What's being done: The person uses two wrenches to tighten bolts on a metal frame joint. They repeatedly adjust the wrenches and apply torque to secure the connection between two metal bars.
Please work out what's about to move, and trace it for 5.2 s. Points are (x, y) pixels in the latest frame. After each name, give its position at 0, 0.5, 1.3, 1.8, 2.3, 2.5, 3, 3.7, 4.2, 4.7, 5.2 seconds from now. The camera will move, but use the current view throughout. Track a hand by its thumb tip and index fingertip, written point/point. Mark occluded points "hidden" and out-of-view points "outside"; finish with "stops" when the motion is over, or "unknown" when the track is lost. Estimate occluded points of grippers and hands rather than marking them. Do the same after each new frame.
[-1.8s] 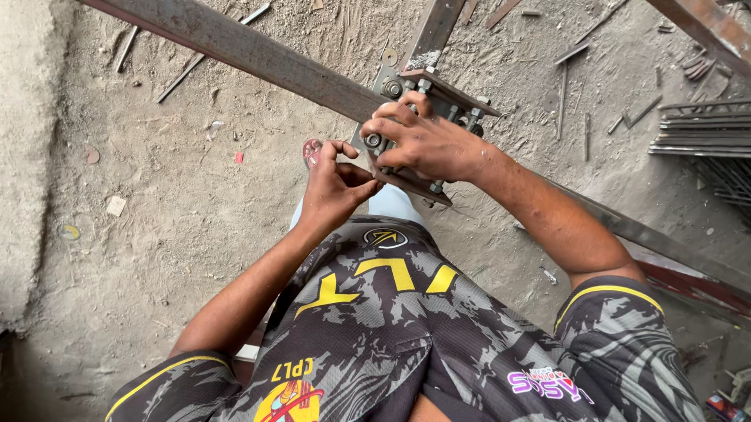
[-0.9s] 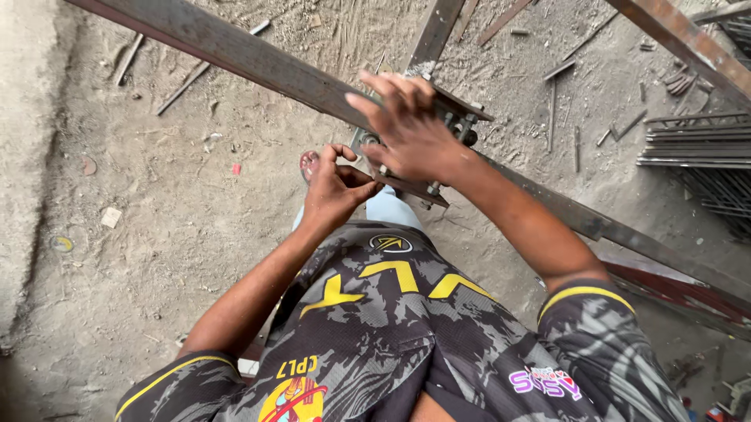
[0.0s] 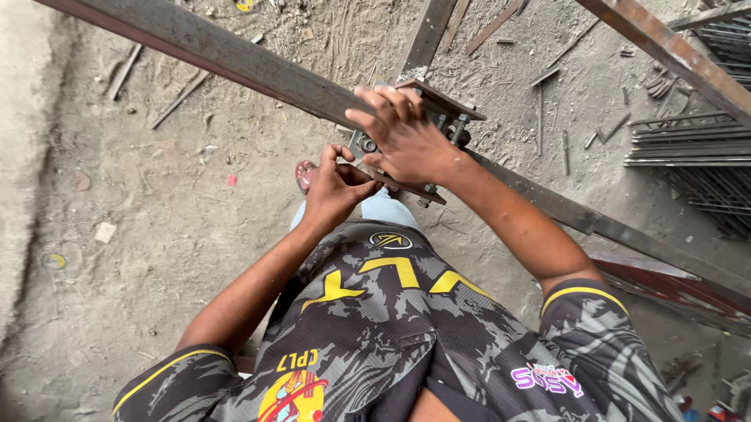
long offset ring wrench: hidden hidden hidden hidden outside outside outside (352, 116) (318, 153) (335, 124) (365, 156)
silver open-ended wrench: hidden hidden hidden hidden outside outside outside (387, 300) (430, 256) (438, 217) (383, 202)
left hand: (376, 181)/(350, 159) (377, 182)/(348, 160) (363, 348)/(361, 340) (381, 389)/(395, 386) (363, 339)/(376, 333) (346, 330)/(358, 324) outside (354, 132)/(358, 130) (324, 164)/(335, 160) (331, 147)/(329, 144) (391, 183)/(374, 179)
right hand: (363, 163)/(354, 113) (381, 171)/(387, 163) outside outside outside outside outside (384, 315)/(388, 306) (426, 271)/(431, 262) (448, 227)/(467, 221) (380, 248)/(374, 249)

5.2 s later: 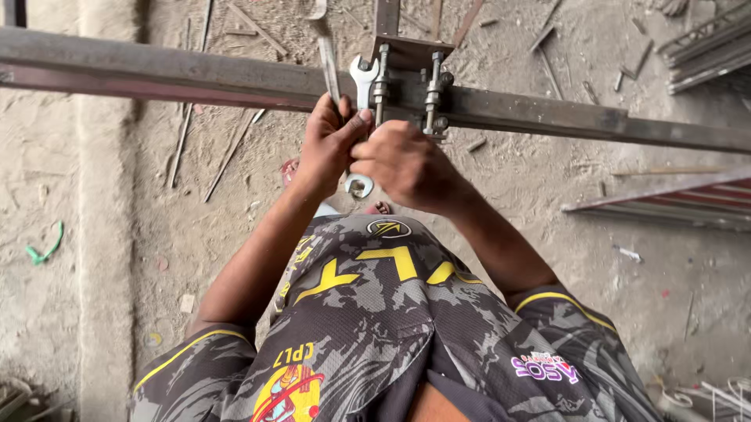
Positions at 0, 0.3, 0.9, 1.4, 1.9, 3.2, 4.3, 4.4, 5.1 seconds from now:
long offset ring wrench: (334, 94) (417, 112) (433, 223) (395, 273) (410, 216) (383, 195) (423, 187) (433, 184) (436, 173)
silver open-ended wrench: (363, 129) (361, 110) (357, 69) (343, 113) (343, 121) (331, 123) (334, 125) stops
left hand: (365, 109)/(348, 111) (378, 153)/(378, 138) (376, 111)/(381, 78) (318, 122)/(357, 102) (331, 122)/(338, 130) (352, 124)/(346, 133) (349, 122)/(341, 132) (351, 122)/(340, 132) (351, 127)/(334, 130)
right hand: (372, 174)/(362, 169) (396, 138)/(397, 100) (457, 249)/(442, 239) (423, 257)/(413, 248) (429, 211)/(432, 206) (379, 187)/(391, 172) (393, 171)/(409, 180) (398, 169)/(416, 179) (401, 161)/(422, 169)

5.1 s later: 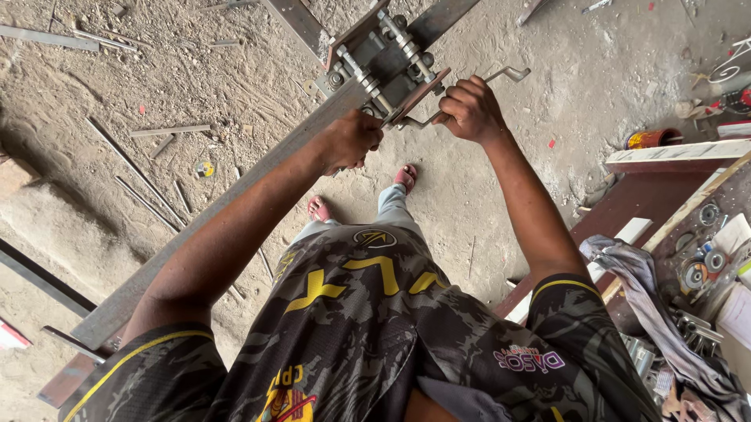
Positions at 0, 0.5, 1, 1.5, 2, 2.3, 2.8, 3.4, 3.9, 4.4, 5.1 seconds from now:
long offset ring wrench: (461, 101) (461, 100) (461, 103) (455, 103) (449, 105) (448, 106) (444, 109) (439, 113) (441, 113) (450, 128) (409, 79)
silver open-ended wrench: (365, 142) (367, 140) (365, 143) (364, 147) (366, 148) (367, 147) (370, 145) (370, 146) (365, 146) (331, 120) (224, 168)
left hand: (382, 133)/(372, 148) (382, 134)/(374, 151) (378, 138)/(381, 125) (377, 138)/(381, 125) (378, 137)/(383, 130) (379, 136)/(387, 131) (379, 135)/(389, 138) (381, 133)/(386, 152) (375, 137)/(379, 129) (340, 110)/(345, 92) (228, 154)/(232, 141)
right hand: (429, 119)/(448, 109) (427, 118)/(450, 111) (430, 121)/(449, 109) (429, 118)/(447, 111) (426, 118)/(443, 115) (427, 116)/(441, 117) (426, 122)/(435, 121) (425, 125)/(432, 124) (420, 130)/(430, 124) (425, 137)/(439, 132) (381, 87)/(377, 88)

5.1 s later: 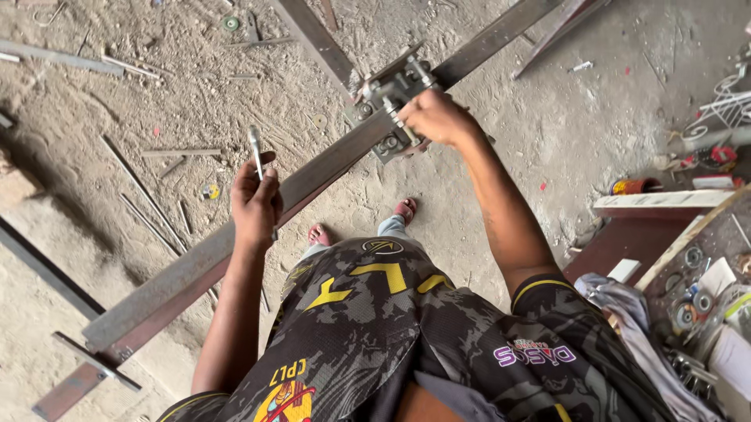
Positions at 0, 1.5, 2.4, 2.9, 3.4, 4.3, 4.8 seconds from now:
long offset ring wrench: (432, 115) (419, 108) (421, 109) (411, 110) (471, 118) (453, 5) (405, 32)
silver open-ended wrench: (264, 182) (256, 194) (262, 193) (266, 193) (286, 186) (344, 118) (343, 111)
left hand: (270, 170)/(274, 158) (263, 180)/(267, 170) (270, 182)/(274, 171) (272, 183)/(276, 173) (295, 184)/(292, 164) (344, 124)/(350, 105) (342, 108)/(344, 115)
right hand: (406, 121)/(402, 122) (388, 110)/(403, 114) (389, 109)/(402, 110) (391, 111)/(394, 109) (439, 98)/(451, 109) (416, 16)/(418, 16) (371, 44)/(388, 48)

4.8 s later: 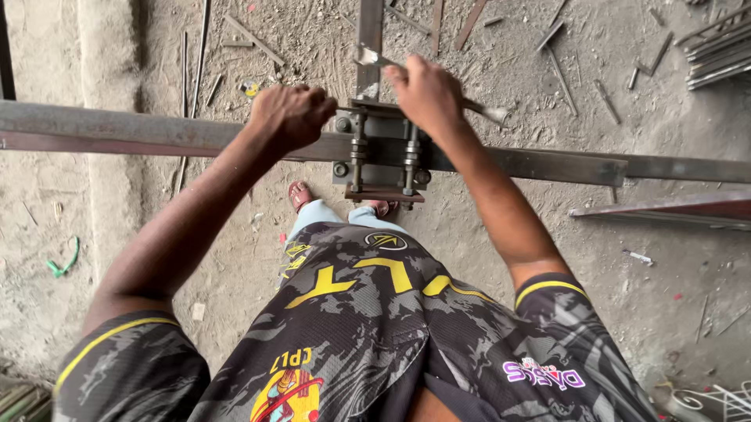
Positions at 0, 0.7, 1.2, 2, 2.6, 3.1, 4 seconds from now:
long offset ring wrench: (432, 87) (418, 86) (416, 85) (430, 100) stops
left hand: (321, 104)/(323, 111) (334, 106)/(312, 109) (326, 107)/(314, 106) (324, 105)/(308, 122) (332, 105)/(295, 116) (313, 108)/(293, 105) (322, 107)/(286, 125)

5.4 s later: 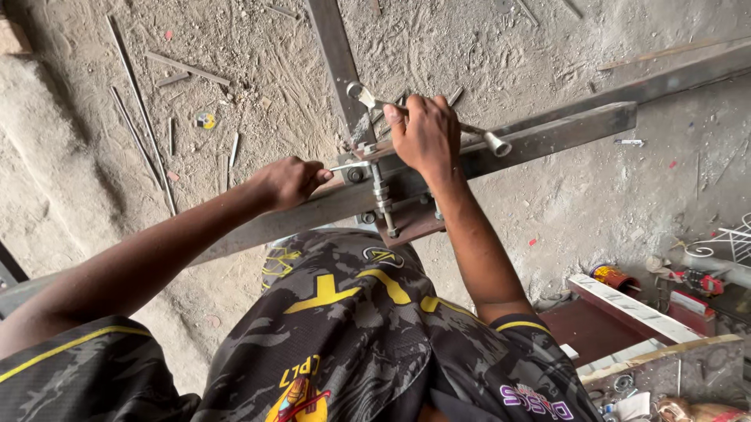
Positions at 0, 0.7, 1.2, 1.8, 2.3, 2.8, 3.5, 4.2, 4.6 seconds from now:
long offset ring wrench: (427, 120) (483, 113) (457, 108) (449, 78) (453, 81) (447, 82) (441, 98) (450, 113) (448, 112)
right hand: (389, 106)/(408, 122) (425, 104)/(443, 116) (401, 116)/(426, 120) (397, 118)/(425, 115) (400, 117)/(421, 108) (419, 104)/(388, 113) (373, 116)/(405, 119) (376, 111)/(411, 129) (378, 108)/(413, 130)

